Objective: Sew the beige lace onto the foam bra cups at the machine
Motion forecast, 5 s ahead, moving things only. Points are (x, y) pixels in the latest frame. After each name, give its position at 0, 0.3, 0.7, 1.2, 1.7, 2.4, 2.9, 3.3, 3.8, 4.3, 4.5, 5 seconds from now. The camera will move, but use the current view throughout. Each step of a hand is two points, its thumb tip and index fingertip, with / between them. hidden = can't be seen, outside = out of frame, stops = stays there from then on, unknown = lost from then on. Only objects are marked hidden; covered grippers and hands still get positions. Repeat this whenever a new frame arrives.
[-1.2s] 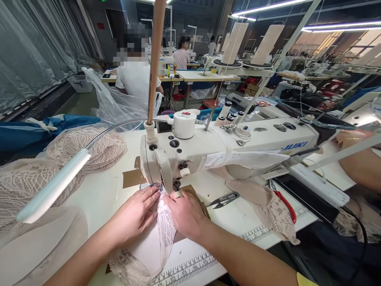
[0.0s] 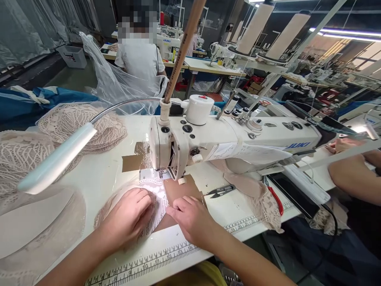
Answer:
foam bra cup with beige lace: (132, 205) (132, 205) (132, 204) (131, 205) (130, 188) (128, 174) (127, 172) (132, 185) (139, 204) (139, 191) (139, 187) (138, 179)
left hand: (152, 207)/(153, 211) (157, 212)/(166, 209) (156, 210)/(167, 207) (146, 213)/(164, 200) (149, 197)/(163, 187) (153, 183)/(163, 183) (150, 181)/(158, 181) unknown
right hand: (183, 217)/(171, 214) (185, 220)/(170, 214) (183, 212)/(169, 208) (183, 214)/(171, 211) (176, 201)/(167, 197) (175, 191)/(161, 179) (172, 188)/(161, 182) (174, 188)/(165, 185) (173, 190)/(164, 185) stops

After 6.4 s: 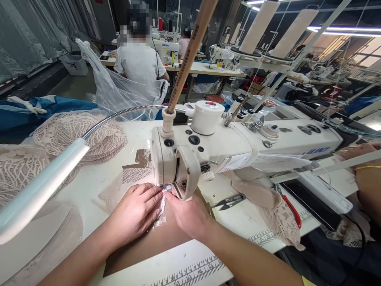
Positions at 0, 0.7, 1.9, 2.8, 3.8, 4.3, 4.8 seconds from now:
foam bra cup with beige lace: (131, 188) (127, 187) (113, 189) (110, 183) stops
foam bra cup with beige lace: (36, 242) (36, 242) (36, 242) hidden (163, 245) (156, 236) (145, 225)
left hand: (159, 206)/(161, 206) (161, 205)/(163, 206) (147, 192)/(152, 188) unknown
right hand: (176, 201)/(165, 192) (177, 202)/(165, 195) (174, 202)/(163, 196) (175, 204)/(164, 204) (170, 213)/(169, 209) (169, 207)/(166, 198) (178, 202)/(174, 204)

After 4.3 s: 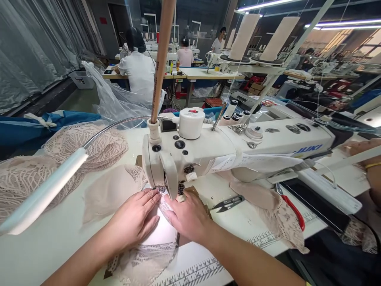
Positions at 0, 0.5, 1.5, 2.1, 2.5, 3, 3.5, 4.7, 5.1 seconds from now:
foam bra cup with beige lace: (152, 237) (142, 226) (134, 223) (134, 221) (137, 212) (135, 203) (134, 199) (132, 191) (131, 191)
left hand: (157, 214)/(162, 201) (148, 209)/(161, 203) (155, 210)/(164, 203) (155, 210)/(163, 207) (153, 207)/(161, 208) (154, 203)/(159, 204) (154, 210)/(162, 204) (155, 210)/(160, 210) (157, 210)/(156, 210)
right hand: (167, 210)/(165, 202) (176, 204)/(172, 207) (175, 202)/(166, 199) (171, 202)/(164, 199) (172, 202)/(163, 199) (173, 204)/(163, 200) (174, 202)/(164, 198) (172, 213)/(168, 218) (174, 209)/(163, 208)

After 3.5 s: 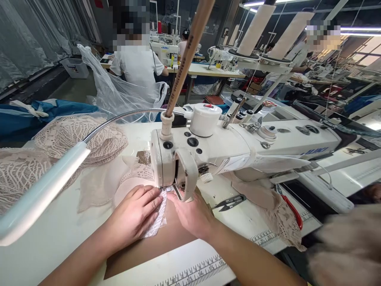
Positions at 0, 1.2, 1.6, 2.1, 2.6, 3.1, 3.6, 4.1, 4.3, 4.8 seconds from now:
foam bra cup with beige lace: (137, 197) (135, 189) (133, 189) (132, 188) (133, 188) (133, 182) (132, 179) (138, 211) (136, 212) (132, 207)
left hand: (157, 209)/(164, 202) (158, 209)/(162, 208) (160, 208)/(158, 209) (160, 210)/(161, 208) (160, 206)/(164, 206) (158, 203)/(161, 206) (157, 198)/(156, 200) (155, 211)/(154, 211) (160, 213)/(165, 208) (158, 218)/(162, 210)
right hand: (177, 200)/(166, 196) (175, 211)/(170, 216) (176, 207)/(166, 207) (177, 219)/(166, 217) (178, 220)/(170, 220) (178, 205)/(164, 195) (178, 203)/(164, 193) (180, 203)/(166, 198) (179, 206)/(165, 199) (177, 206)/(165, 200)

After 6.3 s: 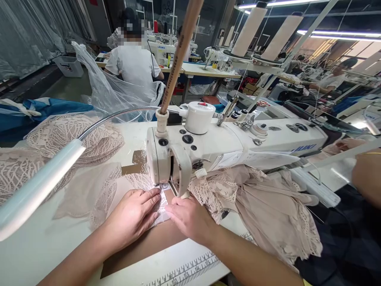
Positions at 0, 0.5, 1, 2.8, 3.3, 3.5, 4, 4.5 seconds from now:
foam bra cup with beige lace: (128, 200) (125, 190) (119, 182) (122, 202) stops
bundle of beige lace pieces: (259, 203) (259, 203) (259, 203) (248, 212) (252, 205) (266, 203) (252, 205) (250, 203)
left hand: (157, 211)/(161, 202) (148, 205)/(158, 203) (142, 197)/(153, 195) (242, 191)/(234, 200) (238, 171)/(227, 163) (237, 164)/(228, 154) (242, 161)/(237, 158) (228, 188)/(226, 183)
right hand: (170, 210)/(170, 217) (169, 214)/(168, 214) (162, 211)/(158, 199) (249, 218)/(252, 184) (256, 212)/(250, 196) (279, 205)/(268, 191) (245, 221)/(246, 192) (263, 204)/(254, 182)

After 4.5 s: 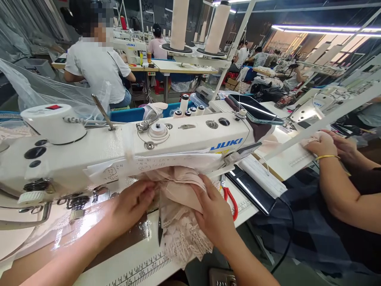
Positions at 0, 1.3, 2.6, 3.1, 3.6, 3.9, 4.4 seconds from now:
foam bra cup with beige lace: (17, 234) (17, 234) (17, 234) (17, 234) (7, 268) outside outside
black thread snips: (160, 230) (128, 229) hidden (55, 278) (41, 265) (44, 237) (47, 242)
bundle of beige lace pieces: (183, 207) (175, 222) (176, 214) stops
left hand: (157, 194)/(160, 188) (122, 225)/(130, 224) unknown
right hand: (200, 204)/(191, 183) (184, 190)/(173, 169) (87, 278)/(85, 255) (83, 262)/(86, 254) (71, 248)/(81, 258) (55, 253)/(69, 229) (71, 241)/(70, 242)

